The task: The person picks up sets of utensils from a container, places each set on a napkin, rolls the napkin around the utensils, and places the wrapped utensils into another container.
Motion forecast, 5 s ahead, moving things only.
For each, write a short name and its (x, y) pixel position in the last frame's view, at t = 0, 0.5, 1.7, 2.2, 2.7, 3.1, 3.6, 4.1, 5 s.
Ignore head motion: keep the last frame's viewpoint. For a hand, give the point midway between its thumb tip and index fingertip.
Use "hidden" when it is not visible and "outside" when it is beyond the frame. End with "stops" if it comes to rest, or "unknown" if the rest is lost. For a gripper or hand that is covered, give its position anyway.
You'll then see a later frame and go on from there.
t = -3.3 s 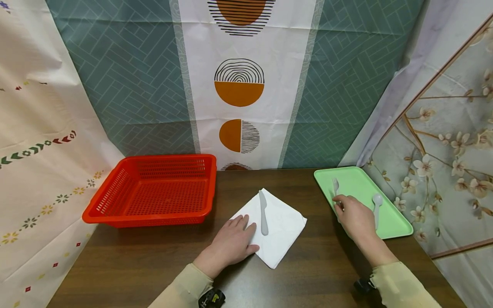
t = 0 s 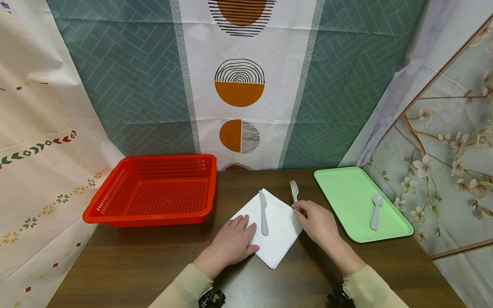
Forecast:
gray plastic fork: (296, 200) (286, 203) (272, 207) (272, 207) (271, 210) stops
right hand: (293, 211) (283, 214) (269, 217) (266, 217) (267, 217) (268, 218) (268, 219) (268, 223) (267, 223)

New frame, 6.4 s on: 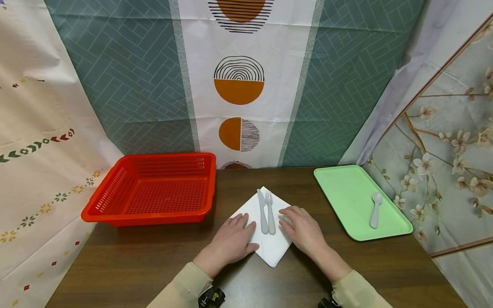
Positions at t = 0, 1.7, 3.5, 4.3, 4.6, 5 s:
right hand: (278, 218) (300, 215) (319, 212) (329, 210) (334, 209) (340, 209)

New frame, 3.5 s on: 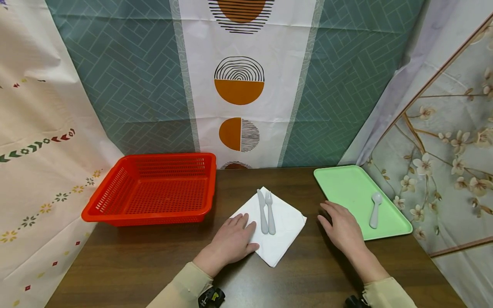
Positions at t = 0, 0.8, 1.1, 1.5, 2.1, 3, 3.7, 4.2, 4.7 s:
right hand: (319, 212) (329, 210) (334, 209) (340, 209) (350, 211) (360, 213) (367, 214) stops

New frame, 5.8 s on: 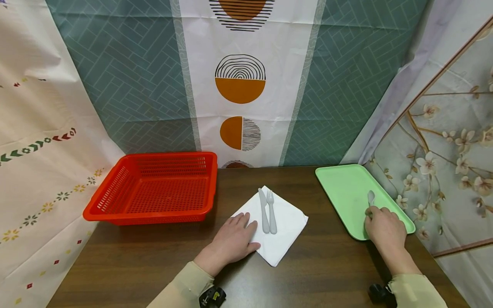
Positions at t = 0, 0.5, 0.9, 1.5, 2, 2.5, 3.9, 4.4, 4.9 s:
gray plastic spoon: (371, 204) (368, 202) (366, 202) (363, 200) (357, 198) (346, 198) (316, 198) (307, 199) (295, 201)
right hand: (367, 216) (366, 215) (367, 216) (363, 213) (354, 211) (344, 212) (315, 210) (305, 211) (292, 212)

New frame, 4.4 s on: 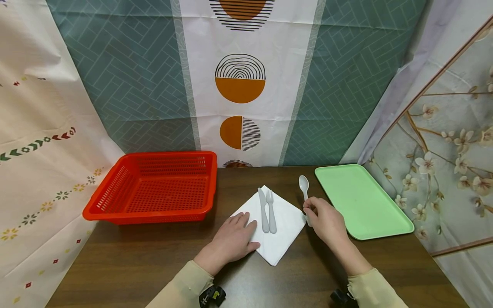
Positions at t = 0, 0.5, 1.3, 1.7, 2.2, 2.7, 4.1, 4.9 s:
gray plastic spoon: (307, 198) (294, 200) (281, 203) (280, 205) (279, 205) (277, 205) (278, 209) (278, 209)
right hand: (304, 210) (292, 212) (278, 216) (277, 217) (276, 217) (275, 216) (277, 226) (276, 226)

